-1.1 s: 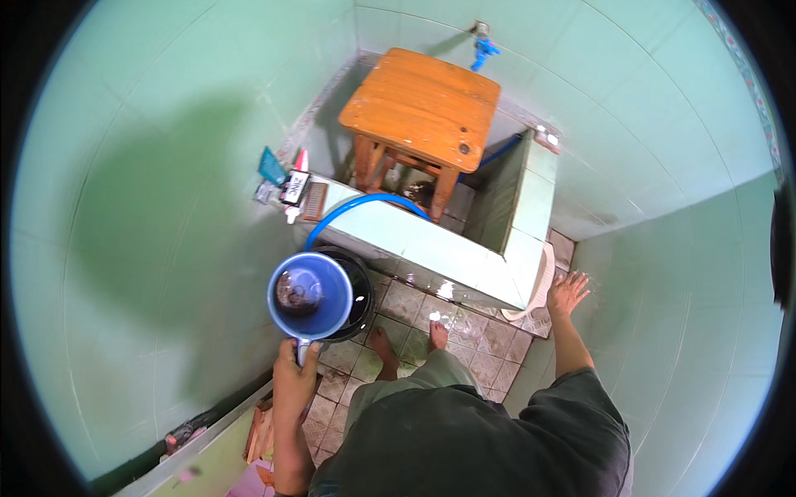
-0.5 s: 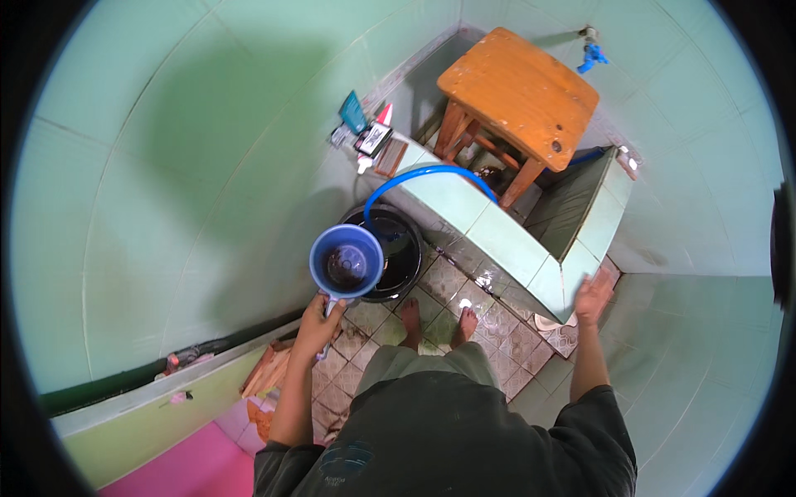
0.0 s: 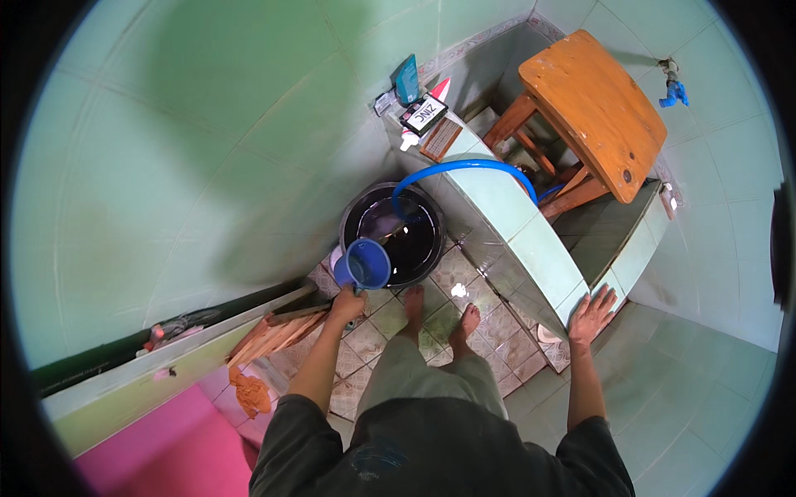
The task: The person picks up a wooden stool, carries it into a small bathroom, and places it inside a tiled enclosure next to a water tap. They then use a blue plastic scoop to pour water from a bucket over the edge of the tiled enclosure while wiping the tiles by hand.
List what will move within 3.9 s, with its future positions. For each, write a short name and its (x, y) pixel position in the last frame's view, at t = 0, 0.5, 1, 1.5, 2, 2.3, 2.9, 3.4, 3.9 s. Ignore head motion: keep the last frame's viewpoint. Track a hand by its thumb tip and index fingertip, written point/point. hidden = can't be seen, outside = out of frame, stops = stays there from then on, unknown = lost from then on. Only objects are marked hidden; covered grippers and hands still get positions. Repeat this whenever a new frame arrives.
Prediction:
blue plastic water scoop: (364, 265) (379, 236) (382, 241) (317, 272) (333, 266) (342, 267) (351, 269) stops
left hand: (362, 290)/(354, 286) (393, 261)/(381, 255) (389, 273)/(383, 278) (340, 298)/(339, 301) (347, 284)/(348, 289) (356, 283)/(346, 288) (347, 305)/(342, 302) (484, 300)/(487, 287) (636, 270)/(637, 239)

